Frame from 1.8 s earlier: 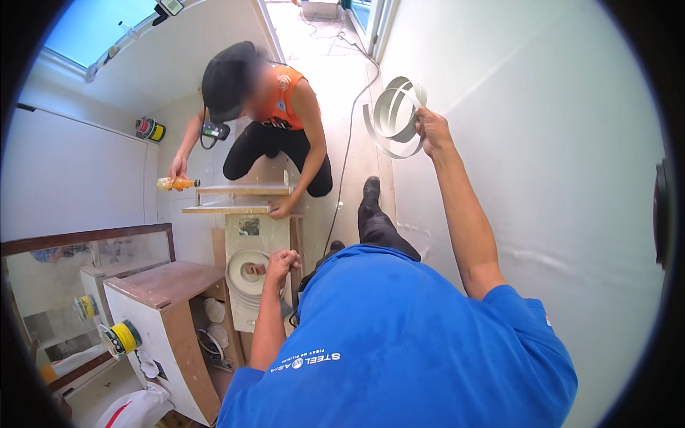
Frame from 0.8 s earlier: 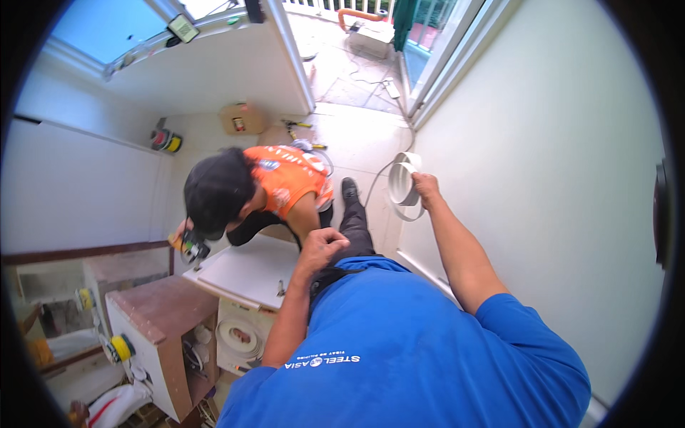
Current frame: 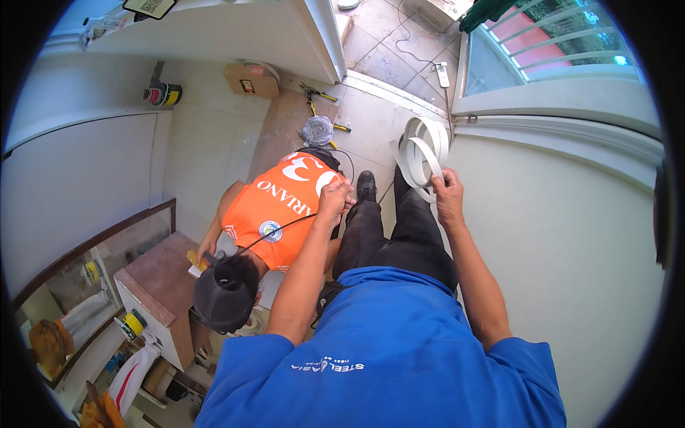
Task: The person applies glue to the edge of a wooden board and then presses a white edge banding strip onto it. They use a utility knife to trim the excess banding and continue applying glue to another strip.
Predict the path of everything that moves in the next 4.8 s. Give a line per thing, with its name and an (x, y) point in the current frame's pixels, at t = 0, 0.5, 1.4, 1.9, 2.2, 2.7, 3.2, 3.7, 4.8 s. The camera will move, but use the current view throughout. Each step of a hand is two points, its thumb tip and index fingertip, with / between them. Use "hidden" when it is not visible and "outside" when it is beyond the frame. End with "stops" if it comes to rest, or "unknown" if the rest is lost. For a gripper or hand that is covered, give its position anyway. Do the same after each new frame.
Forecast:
coil of white edge banding: (422, 155) (414, 86) (409, 56) (400, 69) (406, 79) (360, 52) (366, 23) (351, 38) (360, 53)
yellow-handled tin snips: (315, 95) (315, 95) (311, 101) (322, 97) (338, 93) (359, 87) (387, 91) (403, 102) (415, 101)
left hand: (348, 179)/(352, 190) (340, 151)/(338, 153) (319, 117)/(303, 119) (326, 110)/(324, 110) (347, 137)/(344, 139) (401, 146)/(393, 92) (423, 188)/(391, 119) (415, 187)/(391, 118) (432, 177)/(412, 128)
right hand: (433, 176)/(432, 179) (421, 104)/(421, 108) (418, 73)/(419, 74) (406, 82)/(410, 84) (418, 96)/(421, 96) (387, 77)/(392, 82) (405, 24)/(401, 25) (409, 37)/(401, 39) (415, 54)/(415, 58)

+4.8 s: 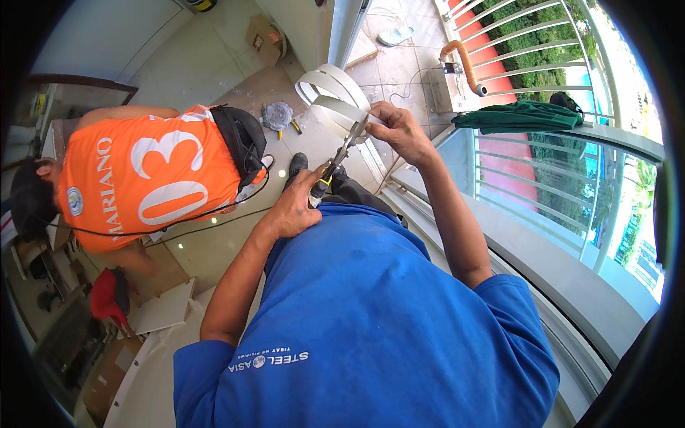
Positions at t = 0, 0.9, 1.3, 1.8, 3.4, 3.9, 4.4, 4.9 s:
coil of white edge banding: (334, 101) (351, 126) (373, 157) (381, 173) (196, 267) (183, 273) (145, 290) (132, 304)
short white edge banding strip: hidden hidden hidden hidden (209, 211) (179, 245) (152, 250) (134, 256)
yellow-handled tin snips: (339, 157) (282, 172) (277, 177) (295, 134) (218, 172) hidden hidden hidden
left hand: (317, 211)/(328, 171) (279, 192)/(293, 183) (284, 161)/(284, 179) (307, 133)/(303, 139) (221, 274)/(224, 271) (200, 291)/(199, 290) (162, 301)/(163, 298) (149, 312)/(150, 308)
right hand: (368, 127)/(368, 128) (375, 143)/(380, 139) (390, 165)/(393, 164) (404, 197)/(409, 196) (211, 130)/(207, 136) (151, 186)/(153, 190) (128, 196)/(129, 198) (109, 228)/(112, 228)

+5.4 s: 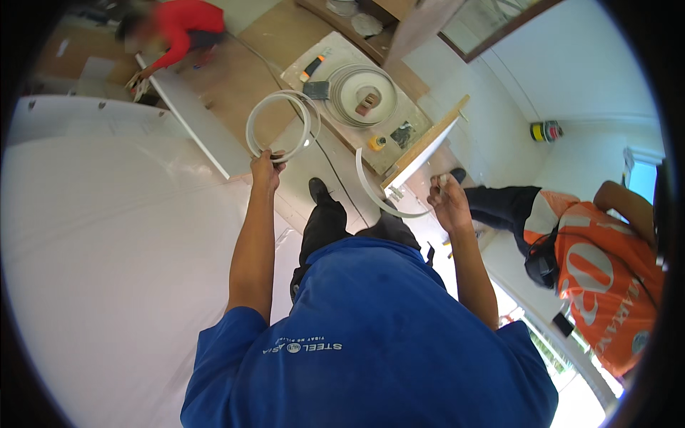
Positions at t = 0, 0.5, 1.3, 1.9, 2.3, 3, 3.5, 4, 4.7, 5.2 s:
coil of white edge banding: (280, 126) (345, 86) (361, 90) stops
short white edge banding strip: (380, 202) (362, 159) (337, 110) (279, 42) (233, 53) (222, 53) (206, 23) (213, 1) outside outside
left hand: (267, 148)/(271, 149) (326, 95)/(328, 99) (269, 77)/(297, 75) (217, 60)/(215, 60) (181, 76)/(181, 75) (180, 85)/(179, 85) (166, 54)/(166, 56) (178, 22)/(177, 23) outside outside
right hand: (447, 181)/(443, 181) (406, 146)/(402, 144) (417, 68)/(411, 67) (358, 23)/(363, 26) (306, 25)/(312, 28) (269, 21)/(279, 19) outside outside outside outside

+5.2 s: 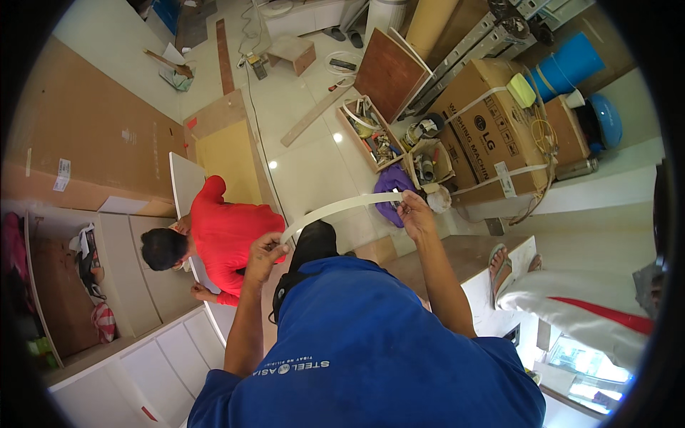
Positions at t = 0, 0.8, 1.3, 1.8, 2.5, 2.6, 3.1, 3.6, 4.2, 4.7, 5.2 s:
short white edge banding strip: (337, 207) (345, 114) (329, 75) (310, 59) (302, 48) (307, 57) (368, 128) (321, 179) (280, 229) (277, 222) (267, 288)
left hand: (289, 247)/(287, 239) (300, 104)/(301, 98) (287, 72)/(287, 68) (278, 51)/(278, 50) (283, 35)/(287, 35) (290, 38)/(296, 39) (312, 49)/(311, 49) (352, 90)/(352, 92) (395, 167)/(395, 162) (407, 256)/(407, 258) (387, 359)/(387, 353)
right hand: (406, 194)/(406, 192) (403, 126)/(398, 126) (376, 68)/(373, 70) (360, 53)/(359, 54) (309, 45)/(312, 50) (315, 54)/(319, 60) (356, 123)/(362, 130) (313, 172)/(317, 183) (278, 221)/(277, 227) (272, 209)/(271, 212) (262, 275)/(257, 275)

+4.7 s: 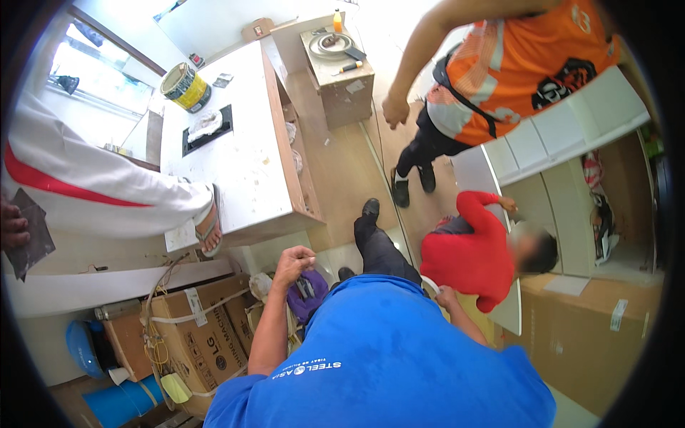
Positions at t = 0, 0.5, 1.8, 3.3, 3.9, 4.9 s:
short white edge banding strip: (430, 284) (445, 216) hidden (336, 283) (297, 318) (347, 423)
plastic bottle of amber glue: (337, 22) (337, 22) (332, 35) (442, 281) (455, 356) outside
left hand: (313, 259)/(313, 256) (334, 141)/(334, 149) (337, 34)/(332, 35) (467, 276)/(455, 289) (460, 358)/(455, 357) outside
right hand: (435, 297)/(436, 292) (449, 231)/(453, 231) (394, 239)/(397, 246) (331, 273)/(329, 280) (300, 308)/(296, 311) (349, 420)/(342, 420)

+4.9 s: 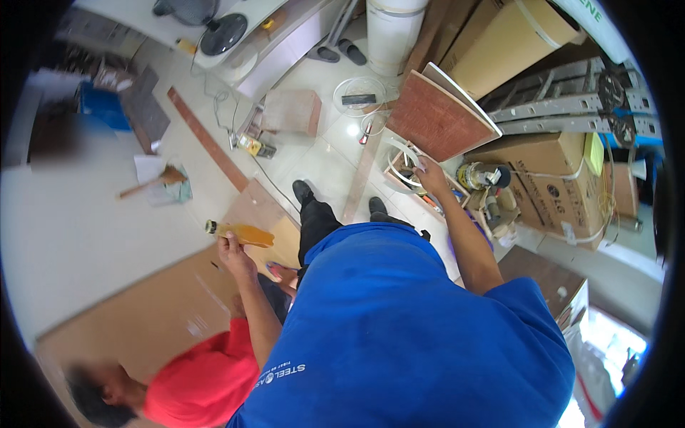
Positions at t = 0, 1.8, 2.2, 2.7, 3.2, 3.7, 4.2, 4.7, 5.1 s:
short white edge banding strip: (410, 157) (308, 151) (297, 163) (393, 211) (390, 215) (379, 219) (377, 227) (392, 208) (396, 210)
plastic bottle of amber glue: (244, 233) (355, 92) (357, 133) (384, 157) (380, 145) (354, 52) (347, 70) stops
left hand: (228, 232)/(231, 225) (348, 92)/(359, 91) (350, 132)/(361, 136) (379, 155)/(386, 159) (383, 151)/(389, 154) (365, 54)/(373, 50) (352, 72)/(350, 67) (343, 71)/(345, 68) (387, 64)/(387, 66)
right hand: (415, 170)/(418, 160) (303, 157)/(304, 165) (291, 170)/(295, 174) (400, 210)/(399, 216) (393, 209)/(396, 215) (398, 220)/(401, 225) (381, 222)/(382, 230) (393, 205)/(395, 210) (396, 205)/(397, 212)

